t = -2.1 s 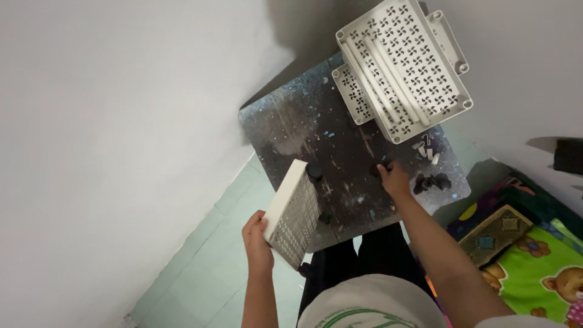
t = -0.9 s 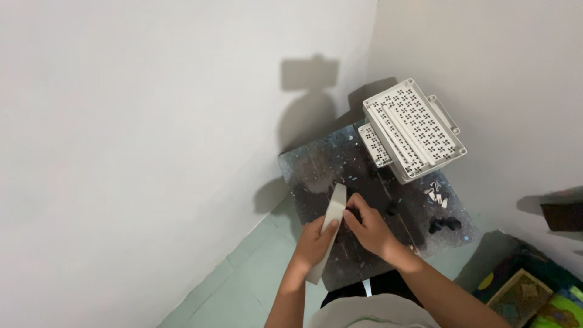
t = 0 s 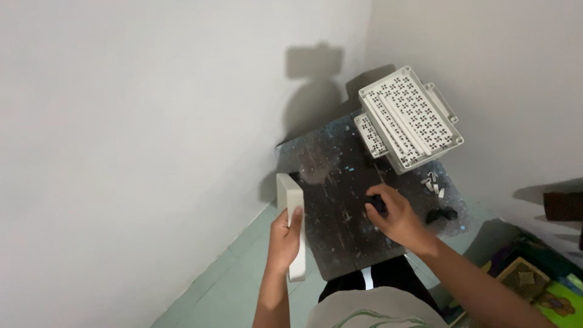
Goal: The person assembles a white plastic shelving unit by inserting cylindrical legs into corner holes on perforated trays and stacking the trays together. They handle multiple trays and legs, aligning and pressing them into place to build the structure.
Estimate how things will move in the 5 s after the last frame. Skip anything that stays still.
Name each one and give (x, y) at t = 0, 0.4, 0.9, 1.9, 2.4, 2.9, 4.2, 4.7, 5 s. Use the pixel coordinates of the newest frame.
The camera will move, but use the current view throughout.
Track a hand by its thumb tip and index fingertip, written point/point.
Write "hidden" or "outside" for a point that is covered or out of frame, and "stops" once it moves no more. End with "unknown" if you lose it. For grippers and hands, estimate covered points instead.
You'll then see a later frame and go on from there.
small white perforated tray: (291, 223) (322, 224) (305, 226) (333, 203) (322, 217) (314, 214) (326, 189) (328, 222) (299, 211)
black caster wheel: (376, 203) (397, 202) (402, 202) (391, 202) stops
black caster wheel: (293, 177) (361, 179) (324, 183) (337, 173) (343, 168) hidden (345, 196) (343, 200) (373, 203)
black caster wheel: hidden (364, 229) (324, 220) hidden hidden hidden (343, 147) (359, 174) (325, 160)
left hand: (298, 210)/(306, 215) (294, 212)/(305, 218) (309, 230)/(306, 230) (339, 250)/(326, 243) (340, 291)/(336, 283) (336, 295)/(328, 261) (333, 183)/(329, 185) (322, 189)/(324, 197) (270, 188)/(278, 194)
right hand: (367, 206)/(370, 194) (392, 191)/(390, 193) (397, 193)/(401, 197) (378, 194)/(362, 207) (338, 177)/(334, 177) (323, 191)/(322, 191) (345, 186)/(336, 196) (336, 204)/(338, 188) (359, 204)/(364, 194)

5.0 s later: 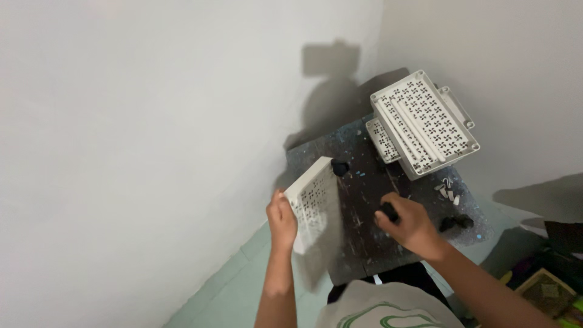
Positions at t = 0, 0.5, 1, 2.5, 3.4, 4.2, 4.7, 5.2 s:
small white perforated tray: (313, 219) (327, 226) (316, 226) (333, 255) (365, 216) (349, 215) (338, 199) (338, 199)
black caster wheel: (389, 212) (406, 206) (418, 208) stops
black caster wheel: (340, 168) (347, 173) (334, 183) (379, 233) (419, 229) (412, 216) stops
left hand: (285, 195)/(292, 200) (283, 202)/(297, 201) (285, 211)/(293, 219) (305, 243)/(302, 251) (358, 260)/(354, 254) (339, 268)/(344, 261) (355, 199)/(331, 168) (355, 164)/(318, 140)
right hand: (374, 214)/(380, 204) (401, 202)/(400, 204) (407, 203)/(421, 207) (375, 225)/(369, 234) (407, 222)/(409, 226) (444, 242)/(460, 216) (428, 164)/(471, 129) (401, 175)/(418, 133)

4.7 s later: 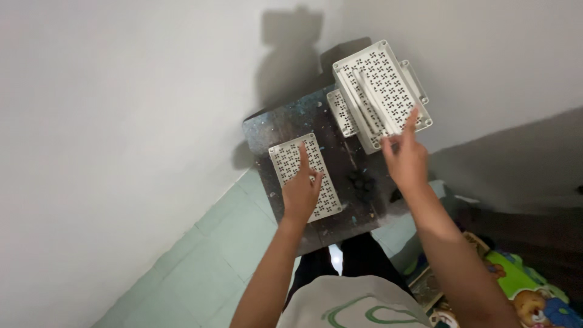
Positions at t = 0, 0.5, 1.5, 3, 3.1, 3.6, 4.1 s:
small white perforated tray: (305, 178) (305, 178) (305, 178) (320, 166) (320, 165) (318, 167) (315, 171)
white cylindrical leg: (376, 102) (376, 102) (376, 102) (374, 97) (374, 96) (394, 91) (392, 94)
left hand: (321, 176)/(298, 148) (321, 143)/(286, 119) (332, 209)/(332, 208) (303, 145)/(298, 143) (301, 145)/(297, 142) (301, 147)/(297, 145) (305, 161)/(298, 152)
right hand: (385, 141)/(421, 110) (362, 153)/(376, 113) (372, 200)/(375, 202) (382, 116)/(384, 110) (380, 115)/(383, 110) (397, 109)/(395, 113) (398, 110)/(390, 117)

